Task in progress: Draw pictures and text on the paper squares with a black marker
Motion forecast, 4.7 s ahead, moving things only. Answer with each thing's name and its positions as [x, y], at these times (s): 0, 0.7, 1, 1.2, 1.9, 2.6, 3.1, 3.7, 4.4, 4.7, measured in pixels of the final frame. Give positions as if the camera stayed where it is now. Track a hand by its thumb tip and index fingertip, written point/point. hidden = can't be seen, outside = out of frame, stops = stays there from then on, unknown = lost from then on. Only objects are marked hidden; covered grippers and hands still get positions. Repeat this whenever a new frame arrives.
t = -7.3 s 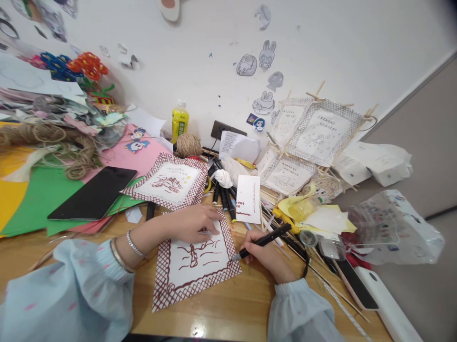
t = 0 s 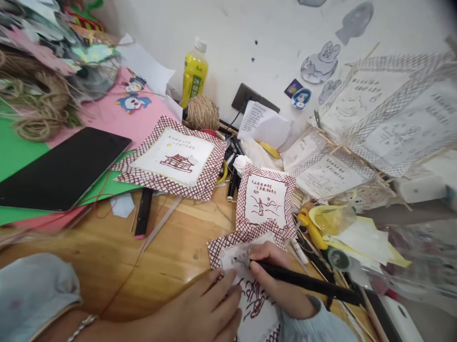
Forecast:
black marker pen: [300, 279] [297, 268] [297, 269] [297, 268] [298, 268] [301, 273] [304, 274] [304, 273] [304, 267] [303, 267]
left hand: outside/[244, 315] [234, 340]/[243, 323] outside/[245, 324] [236, 340]/[245, 322] outside/[243, 321] outside/[243, 322] outside/[243, 321] outside/[244, 321] stops
right hand: [251, 261]/[253, 264] [245, 252]/[247, 270] [244, 252]/[247, 271] [245, 253]/[247, 272] [245, 252]/[247, 271] [250, 251]/[249, 268] stops

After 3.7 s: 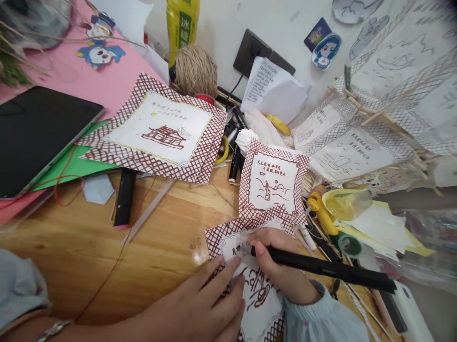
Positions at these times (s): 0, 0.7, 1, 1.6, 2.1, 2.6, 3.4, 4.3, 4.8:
black marker pen: [318, 267] [318, 261] [315, 260] [320, 257] [312, 264] [311, 259] [311, 255] [310, 261] [311, 262]
left hand: outside/[245, 309] outside/[245, 307] outside/[246, 309] outside/[234, 321] outside/[231, 324] stops

